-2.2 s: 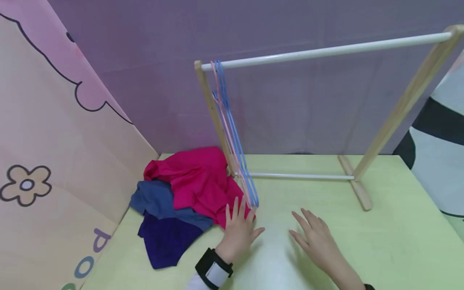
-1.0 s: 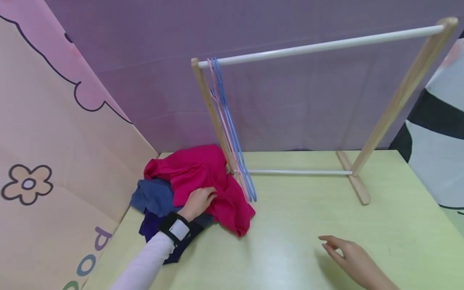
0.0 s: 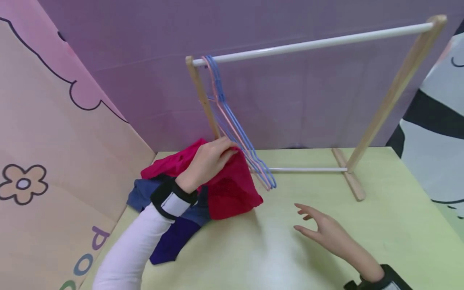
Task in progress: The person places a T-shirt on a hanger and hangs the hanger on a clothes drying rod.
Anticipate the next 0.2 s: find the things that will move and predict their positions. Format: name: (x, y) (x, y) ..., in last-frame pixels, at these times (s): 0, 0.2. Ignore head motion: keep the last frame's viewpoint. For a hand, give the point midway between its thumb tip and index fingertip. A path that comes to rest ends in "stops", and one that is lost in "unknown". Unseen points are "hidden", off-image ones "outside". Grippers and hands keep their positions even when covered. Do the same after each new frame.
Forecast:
left hand: (240, 151) (249, 145)
right hand: (295, 215) (279, 209)

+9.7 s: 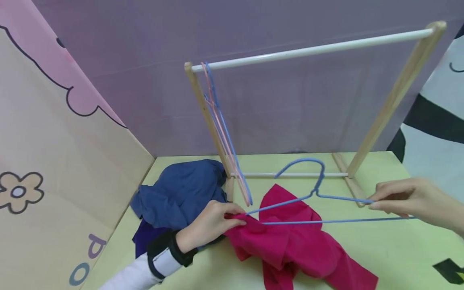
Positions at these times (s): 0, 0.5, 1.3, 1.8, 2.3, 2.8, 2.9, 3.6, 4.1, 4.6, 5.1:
magenta T-shirt: (293, 241) (291, 240) (283, 240) (282, 240) (276, 240) (279, 236) (278, 237) (287, 234) (275, 239) (274, 243) (281, 242)
blue wire hanger: (316, 205) (285, 206) (256, 202) (254, 209) (250, 207) (243, 203) (243, 203) (233, 204) (250, 212) (260, 212) (274, 210)
left hand: (247, 220) (251, 215) (251, 205) (243, 207) (236, 207) (229, 206) (228, 208) (229, 211) (247, 216) (258, 217) (258, 218)
right hand: (374, 204) (338, 210) (300, 215) (309, 203) (287, 227) (316, 231) (319, 229) (343, 217) (312, 215) (297, 222) (322, 231)

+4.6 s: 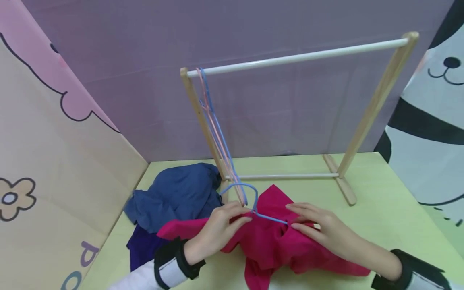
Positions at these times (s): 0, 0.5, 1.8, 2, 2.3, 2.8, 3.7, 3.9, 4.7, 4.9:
magenta T-shirt: (270, 242) (276, 240) (334, 214) (348, 195) (351, 171) (354, 150) (353, 159) (355, 159) (351, 161) (351, 161)
blue wire hanger: (256, 212) (269, 209) (354, 158) (365, 138) (374, 105) (375, 78) (367, 94) (366, 95) (370, 94) (370, 94)
left hand: (253, 216) (254, 217) (244, 220) (242, 221) (240, 222) (238, 223) (234, 225) (231, 225) (190, 218) (185, 225)
right hand: (291, 220) (315, 228) (409, 189) (421, 170) (431, 138) (420, 111) (405, 128) (407, 128) (373, 170) (357, 195)

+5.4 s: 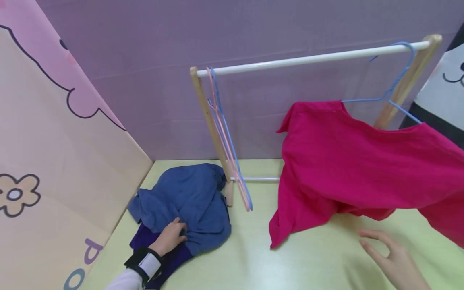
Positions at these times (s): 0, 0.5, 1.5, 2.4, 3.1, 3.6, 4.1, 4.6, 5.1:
slate blue shirt: (186, 203) (187, 200) (205, 184) (234, 179) (243, 214) (234, 203) (234, 205) (237, 204) (259, 212)
left hand: (188, 234) (186, 220) (199, 160) (239, 127) (293, 173) (286, 188) (274, 227) (260, 215) (241, 189)
right hand: (360, 236) (355, 241) (342, 232) (325, 213) (291, 197) (301, 201) (302, 200) (309, 205) unknown

